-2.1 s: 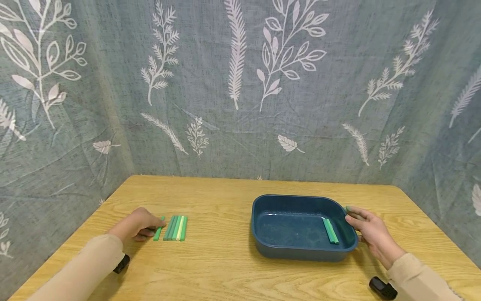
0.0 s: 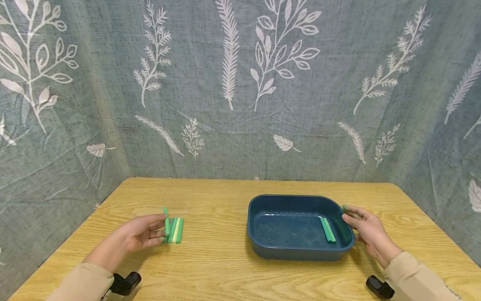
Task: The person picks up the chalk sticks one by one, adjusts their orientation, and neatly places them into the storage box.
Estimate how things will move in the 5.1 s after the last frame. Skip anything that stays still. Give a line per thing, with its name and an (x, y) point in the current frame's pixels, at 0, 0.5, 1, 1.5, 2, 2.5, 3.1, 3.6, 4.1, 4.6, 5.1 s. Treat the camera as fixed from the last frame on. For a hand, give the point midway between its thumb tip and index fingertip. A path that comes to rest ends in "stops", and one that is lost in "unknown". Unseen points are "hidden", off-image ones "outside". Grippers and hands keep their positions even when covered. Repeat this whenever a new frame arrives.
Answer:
bright green chalk stick: (167, 222) (175, 223) (189, 219) (204, 224) (215, 222) (230, 222) (245, 215) (256, 213) (268, 209) (277, 206) (293, 206)
left hand: (162, 214) (172, 214) (183, 210) (199, 213) (210, 212) (224, 212) (238, 205) (248, 205) (258, 201) (269, 198) (284, 199)

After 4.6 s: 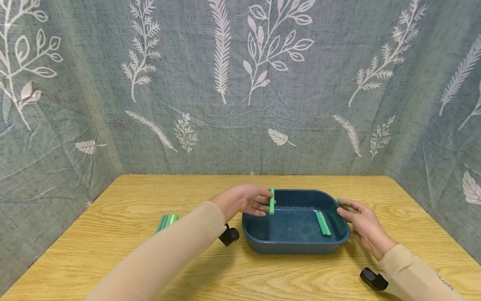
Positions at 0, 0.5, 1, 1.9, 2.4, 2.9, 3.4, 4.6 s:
bright green chalk stick: (272, 201) (287, 202) (300, 204) (312, 221) (318, 224) stops
left hand: (263, 193) (278, 194) (290, 199) (301, 214) (301, 216) (298, 202) (278, 187) (225, 200)

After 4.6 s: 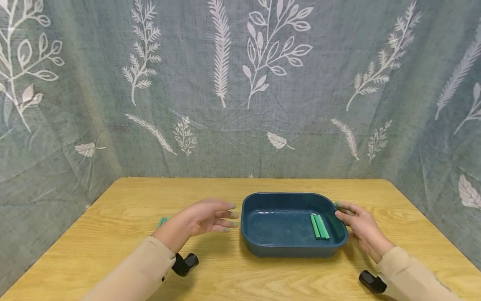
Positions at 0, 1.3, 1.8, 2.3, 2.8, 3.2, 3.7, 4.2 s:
left hand: (224, 203) (146, 211) (143, 216) (151, 220) (148, 222) (149, 221) (150, 225) (147, 226)

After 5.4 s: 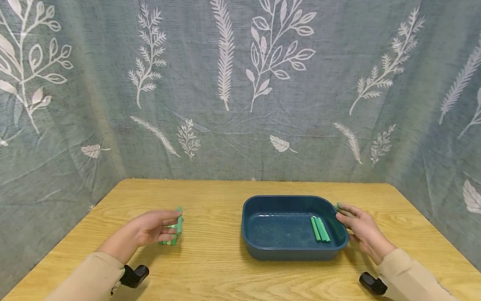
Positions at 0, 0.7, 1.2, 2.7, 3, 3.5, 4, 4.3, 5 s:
muted green chalk stick: (180, 221) (218, 216) (235, 215) (292, 205) (300, 209) (306, 221) (309, 227) (309, 228) (314, 228)
left hand: (175, 213) (213, 207) (229, 204) (282, 197) (291, 203) (295, 214) (298, 219) stops

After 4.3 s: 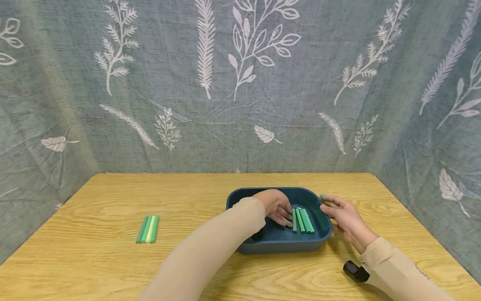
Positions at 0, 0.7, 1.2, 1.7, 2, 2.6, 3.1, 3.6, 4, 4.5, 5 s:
left hand: (280, 210) (283, 211) (267, 192) (231, 192) (215, 194) (185, 198) (163, 203) (145, 206) (132, 210) (133, 214) (135, 221)

